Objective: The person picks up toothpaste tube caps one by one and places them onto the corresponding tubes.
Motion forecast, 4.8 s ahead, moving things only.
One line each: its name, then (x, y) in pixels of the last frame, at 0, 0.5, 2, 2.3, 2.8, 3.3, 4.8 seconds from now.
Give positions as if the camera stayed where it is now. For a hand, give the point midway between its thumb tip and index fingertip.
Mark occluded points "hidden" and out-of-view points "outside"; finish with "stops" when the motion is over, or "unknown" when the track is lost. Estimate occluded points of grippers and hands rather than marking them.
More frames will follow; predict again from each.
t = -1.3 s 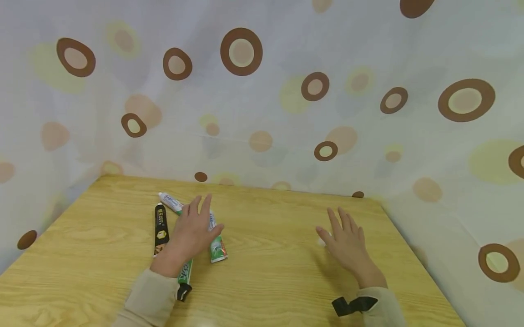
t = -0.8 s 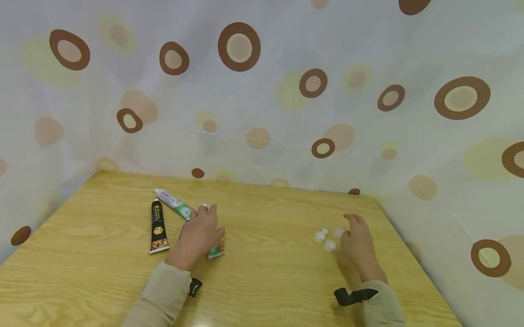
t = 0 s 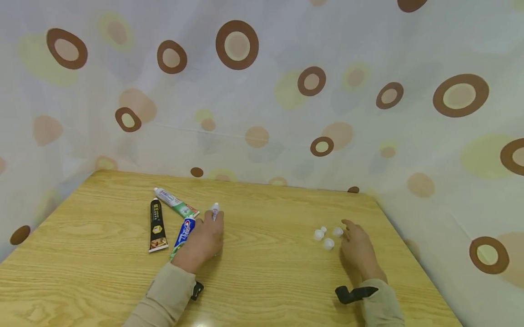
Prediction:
small white and green toothpaste tube: (213, 227) (218, 229) (218, 219) (218, 216) (223, 212) (235, 217) (239, 221)
wide white toothpaste cap: (338, 232) (339, 234) (304, 216) (294, 212) (281, 212) (274, 215) (268, 220)
left hand: (228, 220) (230, 225) (230, 214) (234, 212) (237, 211) (243, 216) (245, 220)
right hand: (345, 228) (341, 229) (305, 213) (296, 209) (285, 208) (279, 211) (273, 214)

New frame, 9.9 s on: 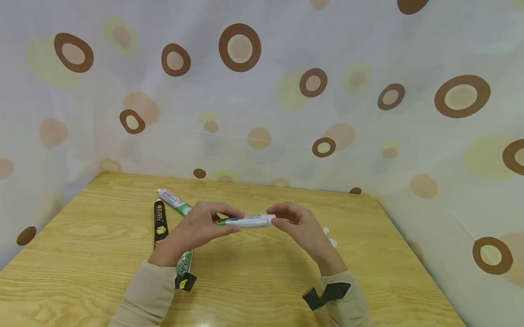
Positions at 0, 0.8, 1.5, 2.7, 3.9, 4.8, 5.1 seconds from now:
small white and green toothpaste tube: (242, 221) (242, 223) (244, 221) (250, 215) (257, 212) (257, 219) (256, 220)
left hand: (250, 222) (250, 222) (251, 221) (253, 215) (258, 210) (259, 216) (256, 216)

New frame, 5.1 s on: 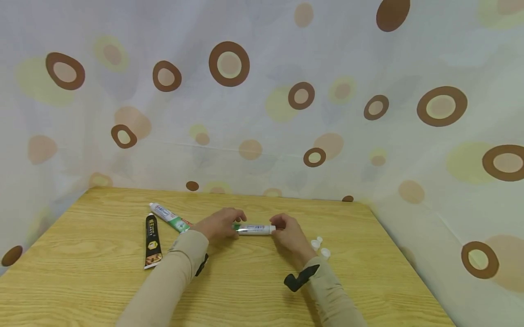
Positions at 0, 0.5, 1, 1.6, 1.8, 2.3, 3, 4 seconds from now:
blue and green Crest toothpaste tube: (180, 276) (180, 276) (180, 276) (180, 276) (180, 276) (170, 269) (166, 264) (163, 245)
left hand: (249, 226) (234, 211) (215, 210) (205, 223) (202, 227) (199, 241) (200, 239) (200, 230)
right hand: (278, 224) (288, 214) (307, 213) (326, 225) (326, 230) (323, 235) stops

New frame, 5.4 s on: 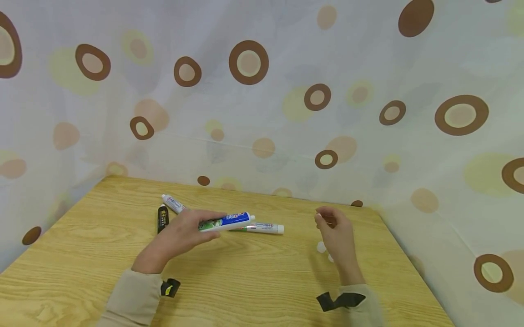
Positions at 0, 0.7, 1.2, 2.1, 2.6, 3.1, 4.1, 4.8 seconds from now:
blue and green Crest toothpaste tube: (213, 224) (223, 226) (225, 227) (233, 222) (230, 226) stops
small white toothpaste cap: (319, 215) (267, 223) (268, 225) (276, 221) (274, 224) stops
left hand: (232, 222) (241, 227) (243, 228) (244, 222) (244, 226) (244, 227) (244, 233) (244, 229)
right hand: (319, 212) (274, 219) (275, 220) (282, 217) (280, 220) (280, 223) stops

